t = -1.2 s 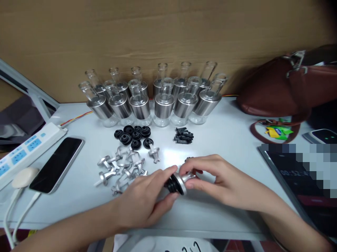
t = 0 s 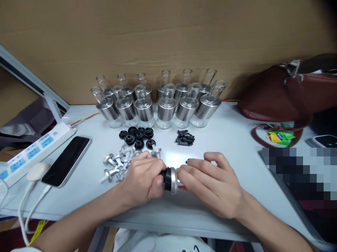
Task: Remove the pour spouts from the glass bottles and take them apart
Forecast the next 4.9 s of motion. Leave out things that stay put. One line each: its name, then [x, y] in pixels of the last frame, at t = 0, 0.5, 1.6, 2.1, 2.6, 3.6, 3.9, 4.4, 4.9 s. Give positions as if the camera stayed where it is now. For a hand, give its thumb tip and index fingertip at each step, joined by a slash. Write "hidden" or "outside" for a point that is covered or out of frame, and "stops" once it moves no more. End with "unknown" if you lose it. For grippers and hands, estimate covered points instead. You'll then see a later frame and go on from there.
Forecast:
silver pour spout body: [175, 181] [173, 180] [171, 165] [161, 171] hidden hidden hidden [150, 179] [150, 179]
left hand: [162, 175]/[162, 180] [158, 179]/[158, 173] [138, 135]/[139, 129] [162, 194]/[165, 150] [161, 183]/[166, 162] [157, 185]/[156, 179] [161, 187]/[158, 177] [144, 151]/[148, 133] [106, 170]/[111, 149]
right hand: [186, 180]/[176, 176] [186, 184]/[175, 178] [183, 165]/[174, 164] [172, 175]/[165, 174] [192, 160]/[178, 163] [186, 171]/[185, 173] [183, 172]/[181, 171] [180, 166]/[179, 131] [160, 226]/[178, 180]

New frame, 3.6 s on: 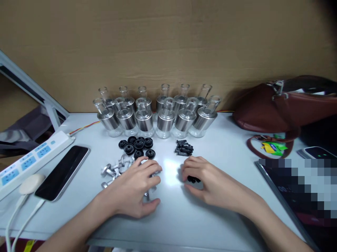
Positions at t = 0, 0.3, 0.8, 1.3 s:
left hand: [157, 199]/[156, 192] [161, 201]/[158, 190] [145, 163]/[148, 145] [106, 183]/[111, 160]
right hand: [186, 183]/[185, 186] [183, 184]/[181, 183] [180, 178]/[179, 142] [160, 245]/[179, 194]

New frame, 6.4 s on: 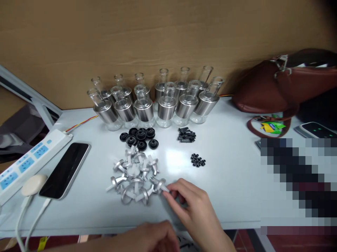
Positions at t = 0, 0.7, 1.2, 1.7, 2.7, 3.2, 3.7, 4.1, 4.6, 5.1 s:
silver pour spout body: [160, 185] [181, 196] [179, 191] [179, 184] [179, 184] [180, 185] [179, 186] [174, 185] [172, 183] [171, 187]
small black spout cap: hidden hidden [203, 164] [203, 164] [204, 167] [203, 171] [186, 175] [185, 158] [178, 163] [177, 166]
left hand: outside [186, 213]/[190, 191] [185, 199]/[185, 192] [182, 192]/[184, 181] [182, 190]/[184, 182] [182, 192]/[183, 184] [179, 190]/[181, 185] [175, 187]/[177, 184] [170, 184]/[174, 180] [174, 187]/[170, 184]
right hand: [168, 190]/[168, 197] [188, 204]/[190, 201] [208, 173]/[204, 167] [211, 171]/[207, 167] [207, 172]/[205, 167] [204, 174]/[203, 173] [193, 178]/[190, 179] [186, 161]/[181, 151] [179, 165]/[179, 165] [178, 169]/[180, 171]

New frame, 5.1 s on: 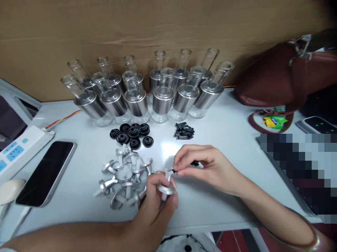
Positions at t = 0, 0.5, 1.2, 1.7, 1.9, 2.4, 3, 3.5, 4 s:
silver pour spout body: [166, 186] [166, 186] [165, 189] [166, 193] [168, 192] [171, 189] [163, 175] [186, 155] [181, 143]
small black spout cap: [174, 171] [174, 172] [173, 175] [175, 177] [178, 177] [179, 173] hidden hidden hidden
left hand: [170, 192]/[166, 189] [168, 191]/[164, 189] [167, 197]/[168, 196] [167, 201]/[168, 199] [168, 203]/[172, 200] [168, 200]/[175, 191] [166, 183]/[165, 176] [163, 162]/[169, 143] [143, 131]/[147, 126]
right hand: [175, 174]/[177, 176] [174, 176]/[173, 179] [175, 174]/[171, 172] [176, 177]/[159, 179] [180, 178]/[165, 180] [179, 171]/[167, 178] [158, 158]/[158, 159] [188, 138]/[189, 147] [185, 131]/[183, 139]

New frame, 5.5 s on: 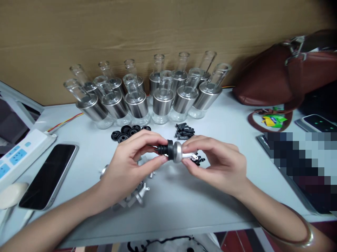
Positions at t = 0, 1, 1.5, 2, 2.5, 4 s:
silver pour spout body: [179, 152] [177, 163] [178, 160] [176, 149] [171, 146] [167, 161]
black ribbed rubber stopper: [167, 150] [170, 164] [168, 161] [169, 151] [170, 154] [167, 169]
left hand: [164, 156]/[168, 147] [165, 169]/[172, 168] [166, 168]/[174, 157] [164, 153]/[169, 147] [169, 161]/[164, 143] [160, 173]/[156, 167]
right hand: [183, 159]/[182, 155] [179, 168]/[178, 165] [178, 160]/[176, 158] [176, 147]/[169, 144] [173, 161]/[164, 146] [174, 175]/[165, 165]

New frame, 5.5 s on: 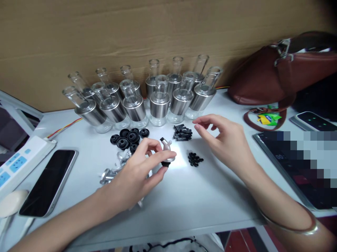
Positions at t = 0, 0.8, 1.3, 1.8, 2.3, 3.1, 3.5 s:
black spout lever: hidden [187, 134] [174, 140] stops
right hand: [197, 127]/[193, 127] [195, 133]/[193, 135] [183, 143]/[182, 147] [181, 145]/[181, 150] [181, 149]/[179, 153] [183, 148]/[184, 152] [182, 150]/[182, 150]

